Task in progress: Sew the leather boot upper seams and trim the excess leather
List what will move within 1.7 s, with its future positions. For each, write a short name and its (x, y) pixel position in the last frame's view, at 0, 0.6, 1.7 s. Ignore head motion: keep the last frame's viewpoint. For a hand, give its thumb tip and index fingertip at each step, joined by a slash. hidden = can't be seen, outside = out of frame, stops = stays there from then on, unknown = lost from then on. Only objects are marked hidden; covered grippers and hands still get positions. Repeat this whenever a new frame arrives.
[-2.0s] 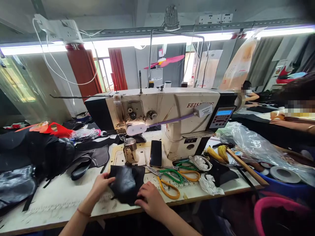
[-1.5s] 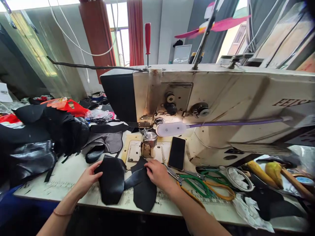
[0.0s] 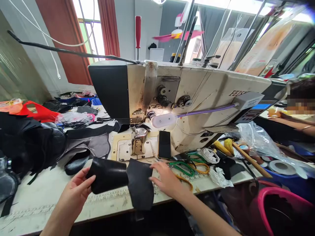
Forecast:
glossy black leather boot panel: (107, 175) (107, 186) (111, 206)
matte black leather boot panel: (140, 184) (126, 179) (113, 204)
left hand: (97, 175)/(92, 167) (103, 173)/(106, 165) (107, 171)/(111, 164)
right hand: (154, 174)/(151, 166) (133, 180)/(127, 172) (119, 180)/(129, 187)

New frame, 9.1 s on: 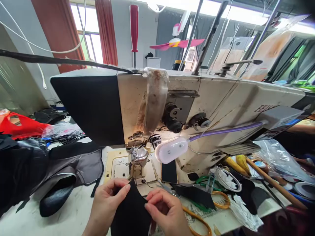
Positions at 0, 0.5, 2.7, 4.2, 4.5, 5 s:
glossy black leather boot panel: (130, 214) (127, 198) (117, 177) (120, 173) (129, 162) (125, 160)
matte black leather boot panel: (131, 212) (128, 197) (118, 177) (122, 173) (130, 161) (126, 159)
left hand: (130, 184)/(127, 188) (132, 168)/(128, 172) unknown
right hand: (146, 205)/(148, 210) (140, 189)/(146, 194) (136, 168)/(141, 166) (137, 163)/(142, 167) (136, 162)/(141, 168) (135, 165)/(140, 169)

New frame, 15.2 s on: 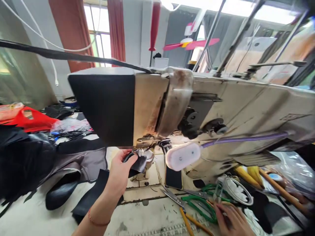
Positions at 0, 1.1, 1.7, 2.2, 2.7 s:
small black leather scrap: (136, 163) (130, 159) (130, 160) (115, 192) (109, 200)
left hand: (138, 154)/(134, 150) (139, 154)/(135, 155) (138, 152)/(133, 154) (118, 184)/(109, 176) (112, 195)/(105, 187)

